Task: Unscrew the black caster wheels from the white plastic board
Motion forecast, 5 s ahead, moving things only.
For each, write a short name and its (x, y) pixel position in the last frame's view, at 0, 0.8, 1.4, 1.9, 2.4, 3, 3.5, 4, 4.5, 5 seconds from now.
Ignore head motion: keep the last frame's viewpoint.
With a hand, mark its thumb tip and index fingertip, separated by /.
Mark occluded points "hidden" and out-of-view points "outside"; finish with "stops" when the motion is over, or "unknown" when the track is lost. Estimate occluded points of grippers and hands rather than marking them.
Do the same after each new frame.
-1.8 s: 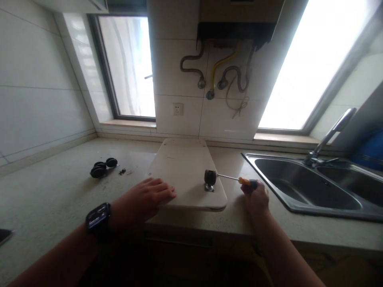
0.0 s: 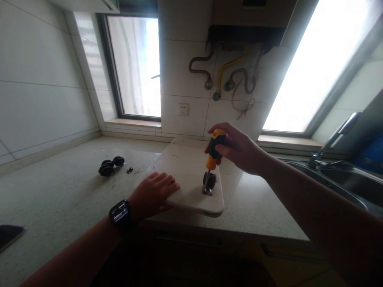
right hand: (214, 147)/(209, 134) (212, 152)/(201, 137) (213, 149)/(202, 137) (207, 148)/(219, 142) (202, 146)/(215, 145) (205, 148)/(214, 147) (208, 148)/(214, 148) (206, 147)/(216, 148) (212, 153)/(211, 152) (217, 154)/(219, 154)

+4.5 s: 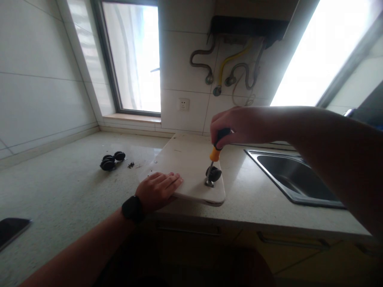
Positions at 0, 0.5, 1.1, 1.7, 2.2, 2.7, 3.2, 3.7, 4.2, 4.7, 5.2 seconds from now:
white plastic board: (189, 168) (189, 168) (188, 168) (188, 168) (188, 168) (189, 168) (187, 164) (182, 158) (180, 155) stops
left hand: (179, 194)/(182, 180) (180, 195)/(182, 180) (179, 194)/(182, 180) (180, 194)/(182, 180) (179, 195)/(182, 180) (180, 195)/(182, 180) (180, 192)/(183, 179) (175, 203)/(177, 223) (164, 183)/(167, 204) (166, 184)/(167, 206) (166, 184)/(171, 204)
right hand: (217, 146)/(215, 146) (222, 147)/(222, 147) (209, 139)/(212, 136) (214, 146)/(211, 138) (210, 143)/(214, 139) (205, 141)/(212, 140) (207, 134)/(220, 137) (206, 133)/(222, 135) (207, 132)/(219, 133) (208, 135)/(217, 136) (215, 144)/(218, 138)

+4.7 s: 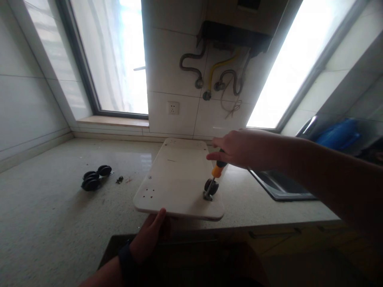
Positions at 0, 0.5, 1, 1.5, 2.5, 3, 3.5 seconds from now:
left hand: (165, 206)/(168, 227) (166, 206)/(171, 224) (165, 207)/(172, 224) (165, 207)/(172, 223) (167, 209)/(177, 227) (169, 211)/(178, 230) (170, 213)/(178, 232)
right hand: (210, 157)/(216, 154) (216, 166)/(217, 157) (216, 167)/(222, 160) (217, 165)/(226, 160) (225, 172)/(228, 165) (230, 167)/(231, 163) (223, 174)/(223, 166)

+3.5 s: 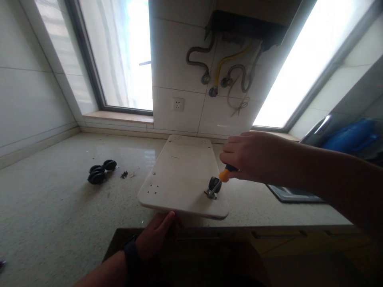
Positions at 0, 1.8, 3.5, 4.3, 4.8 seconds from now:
orange and black screwdriver: (225, 175) (213, 171) hidden hidden hidden
small dark screw: hidden (175, 197) (119, 175) hidden hidden
left hand: (174, 210)/(182, 229) (173, 203)/(173, 196) (121, 173)/(121, 173) (130, 182)/(130, 175) (125, 177)/(132, 185)
right hand: (231, 173)/(231, 165) (223, 167)/(222, 161) unknown

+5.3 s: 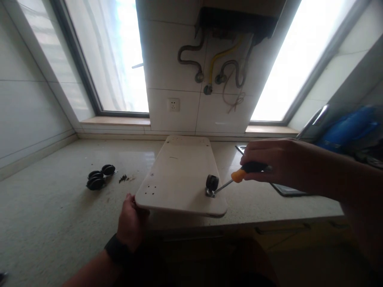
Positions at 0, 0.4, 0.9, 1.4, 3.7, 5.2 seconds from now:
orange and black screwdriver: (239, 175) (234, 177) (232, 177) (224, 177) (227, 170) (228, 171)
right hand: (244, 174)/(245, 171) (240, 176)/(243, 175) (246, 175)/(237, 173) (214, 161)/(236, 160) (222, 157)/(229, 156) (226, 161)/(242, 161)

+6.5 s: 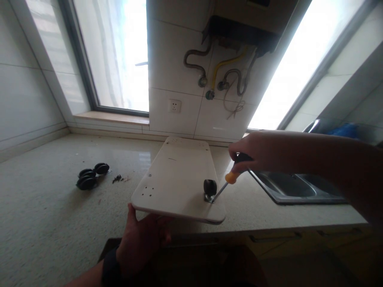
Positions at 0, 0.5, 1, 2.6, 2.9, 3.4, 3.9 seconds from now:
orange and black screwdriver: (232, 177) (233, 176) (230, 175) (237, 177) (235, 177) (239, 176) (246, 174)
small dark screw: (212, 202) (212, 203) (213, 202) (213, 202) (213, 201) (214, 200) (200, 195)
right hand: (232, 169)/(239, 164) (232, 162)/(242, 162) (228, 160)/(237, 160) (243, 171)/(247, 169) (250, 167)/(243, 169) (248, 165)/(242, 171) (265, 176)/(253, 165)

